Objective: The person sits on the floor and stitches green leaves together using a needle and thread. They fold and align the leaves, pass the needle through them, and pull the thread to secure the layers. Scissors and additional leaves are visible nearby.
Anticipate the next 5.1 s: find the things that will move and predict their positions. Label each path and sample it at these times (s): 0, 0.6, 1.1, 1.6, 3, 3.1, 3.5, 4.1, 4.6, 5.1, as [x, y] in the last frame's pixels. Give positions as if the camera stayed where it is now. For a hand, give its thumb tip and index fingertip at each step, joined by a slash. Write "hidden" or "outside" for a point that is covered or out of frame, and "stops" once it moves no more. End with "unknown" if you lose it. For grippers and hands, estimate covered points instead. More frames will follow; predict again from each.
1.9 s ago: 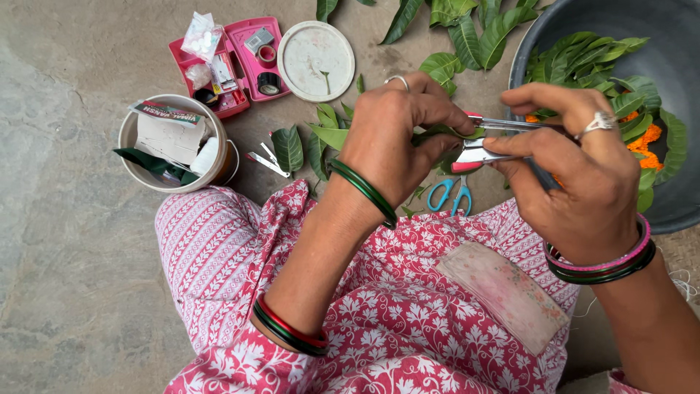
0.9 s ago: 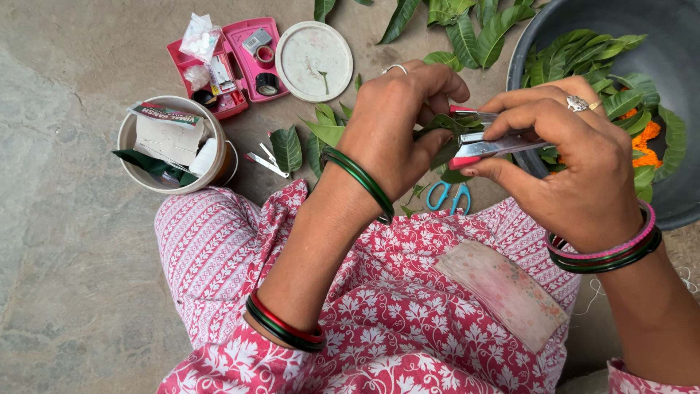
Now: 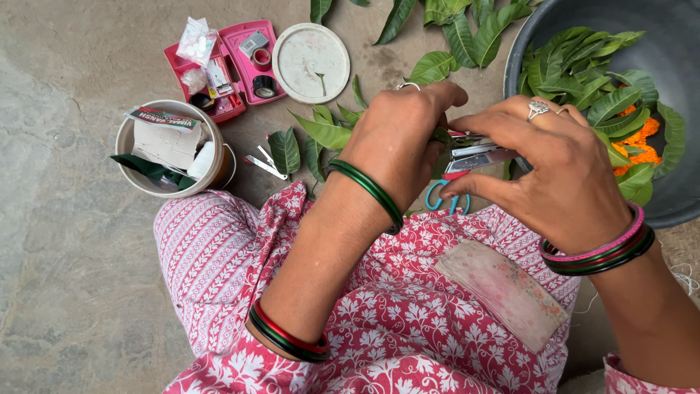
pink and silver stapler: [481, 153] [472, 158] [462, 157] [445, 151] [433, 157] [433, 156] [430, 161] [429, 162] [426, 163] [429, 175]
fan of three green mango leaves: [442, 146] [448, 143] [447, 144] hidden [414, 149] [415, 148] [418, 148] [418, 149] [416, 152] [409, 152]
left hand: [431, 140]/[459, 96] [436, 148]/[448, 115] [434, 144]/[448, 116] [418, 146]/[435, 106] [417, 178]/[424, 88] [411, 176]/[425, 89] [408, 151]/[417, 106] [408, 166]/[399, 145] [406, 171]/[396, 148] [389, 160]/[390, 145]
right hand: [455, 186]/[465, 131] [439, 182]/[455, 132] [440, 178]/[453, 135] [431, 167]/[443, 130] [428, 170]/[432, 141] [427, 171]/[432, 140] [422, 175]/[426, 144] [418, 174]/[425, 148] [415, 178]/[424, 150] [409, 198]/[408, 151]

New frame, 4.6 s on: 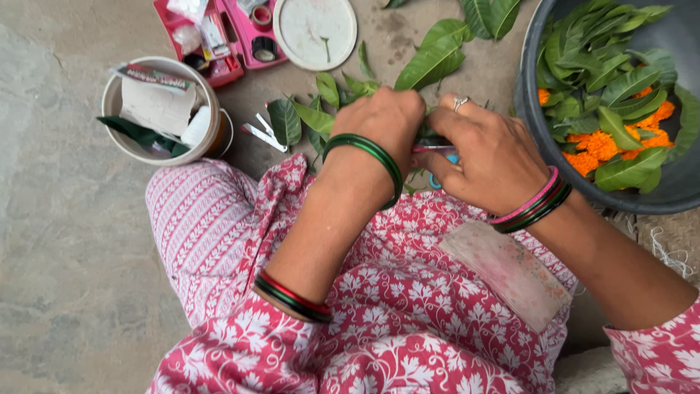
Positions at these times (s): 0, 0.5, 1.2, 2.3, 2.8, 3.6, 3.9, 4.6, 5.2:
pink and silver stapler: [434, 144] [437, 157] hidden [405, 155] stops
fan of three green mango leaves: [424, 132] [416, 133] [405, 125] [434, 109] [434, 120] stops
left hand: [412, 152]/[403, 128] [394, 140]/[396, 125] [385, 123]/[388, 111] [401, 116]/[396, 105] [426, 123]/[433, 112] [438, 118]/[444, 101] [438, 121]/[446, 104] [434, 126]/[447, 110] [439, 123]/[452, 102]
right hand: [422, 159]/[433, 131] [415, 181]/[416, 131] [444, 148]/[448, 115] [501, 122]/[478, 73] [440, 130]/[450, 104] [456, 125]/[465, 105] [458, 129]/[468, 106] [458, 131]/[465, 113] [463, 124]/[468, 106]

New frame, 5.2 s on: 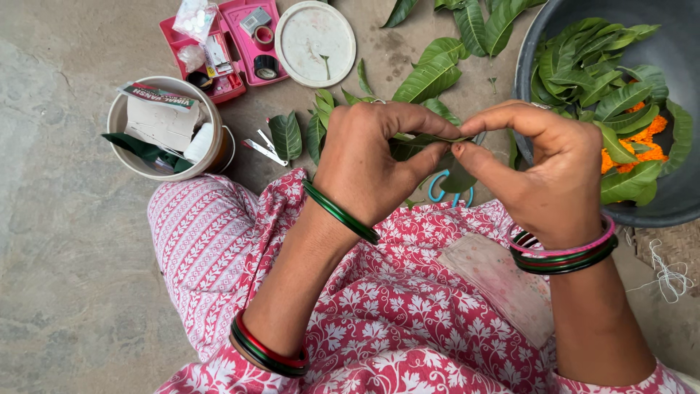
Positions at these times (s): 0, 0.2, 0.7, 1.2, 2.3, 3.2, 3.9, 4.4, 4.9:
fan of three green mango leaves: [437, 146] [427, 140] [429, 90] [450, 78] [452, 82] [453, 72] [455, 69] [455, 65] [434, 69]
left hand: [440, 147]/[453, 126] [437, 142]/[453, 120] [427, 136]/[438, 133] [422, 144]/[427, 133] [427, 148]/[427, 132] [431, 139]/[429, 122] [433, 133]/[428, 121] [427, 131]/[424, 110] [417, 134]/[415, 120]
right hand: [465, 146]/[470, 129] [464, 141]/[470, 128] [452, 143]/[459, 143] [457, 149]/[462, 133] [443, 154]/[448, 143] [459, 139]/[462, 126] [460, 133]/[463, 127] [451, 145]/[456, 128] [440, 160]/[453, 127]

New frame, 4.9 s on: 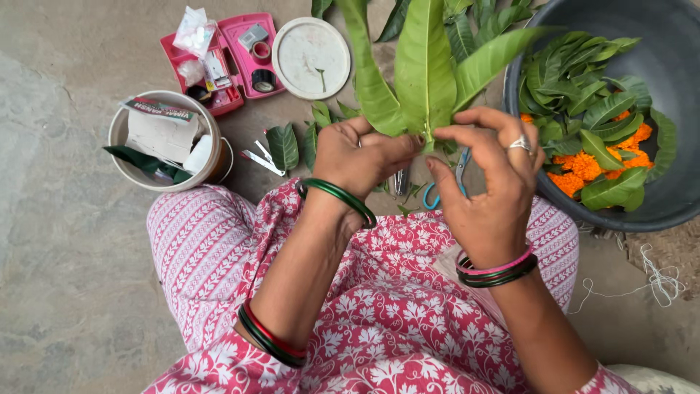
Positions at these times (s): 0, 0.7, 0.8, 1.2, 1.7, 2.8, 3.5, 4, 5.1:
fan of three green mango leaves: [424, 79] [432, 132] [432, 131] [418, 127] [449, 107] [423, 118] [421, 120] [421, 112] [407, 105]
left hand: [410, 140]/[408, 128] [412, 128]/[368, 117] [399, 120]/[367, 124] [397, 125]/[346, 108] [416, 122]/[328, 79] [426, 141]/[419, 136] [430, 150]/[418, 146] [447, 142]/[424, 126] [419, 123]/[418, 119]
right hand: [432, 165]/[443, 134] [469, 144]/[459, 133] [469, 145]/[462, 134] [441, 168]/[449, 122] [462, 142]/[476, 104] [485, 109]/[497, 97] [464, 122]/[499, 92] [481, 105]/[491, 101] [447, 154]/[441, 140]

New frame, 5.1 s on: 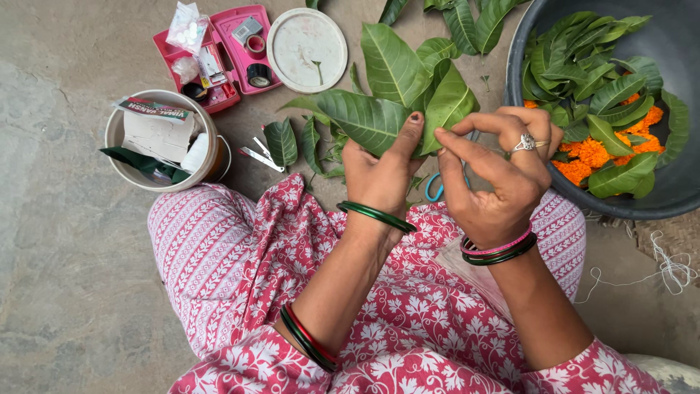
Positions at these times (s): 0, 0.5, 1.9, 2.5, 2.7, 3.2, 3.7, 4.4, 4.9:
fan of three green mango leaves: [402, 101] [403, 98] [434, 95] [437, 96] [437, 94] [449, 91] [448, 93] [460, 133] [446, 155]
left hand: [416, 118]/[415, 114] [412, 114]/[414, 107] [437, 140]/[426, 119] [434, 129]/[431, 125] [434, 135]/[431, 121] [454, 149]/[438, 116] [446, 142]/[428, 109] [451, 188]/[446, 148] [456, 194]/[451, 164]
right hand: [445, 150]/[437, 136] [441, 155]/[432, 141] [445, 147]/[519, 56] [457, 144]/[464, 124] [457, 140]/[462, 128] [470, 131]/[477, 112] [468, 136]/[464, 120] [469, 149]/[492, 76] [486, 133]/[465, 130]

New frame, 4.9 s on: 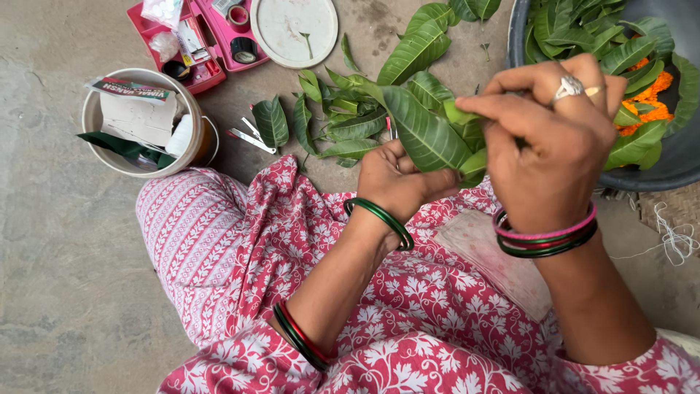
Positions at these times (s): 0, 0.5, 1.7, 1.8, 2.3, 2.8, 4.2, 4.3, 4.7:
fan of three green mango leaves: [443, 134] [444, 119] [436, 106] [433, 104] [429, 99] [430, 86] [456, 137] [450, 130] [428, 125]
left hand: [453, 175]/[449, 144] [452, 160]/[447, 137] [442, 145]/[433, 131] [443, 142]/[432, 131] [435, 138]/[430, 127] [430, 122]/[426, 103] [440, 181]/[412, 177] [461, 173]/[454, 154] [431, 151]/[437, 123]
right hand: [485, 108]/[462, 106] [485, 138]/[471, 123] [473, 140]/[469, 134] [469, 139]/[465, 132] [469, 133]/[460, 126] [479, 141]/[452, 126] [435, 92]/[441, 16] [429, 98]/[425, 21] [441, 127]/[413, 115]

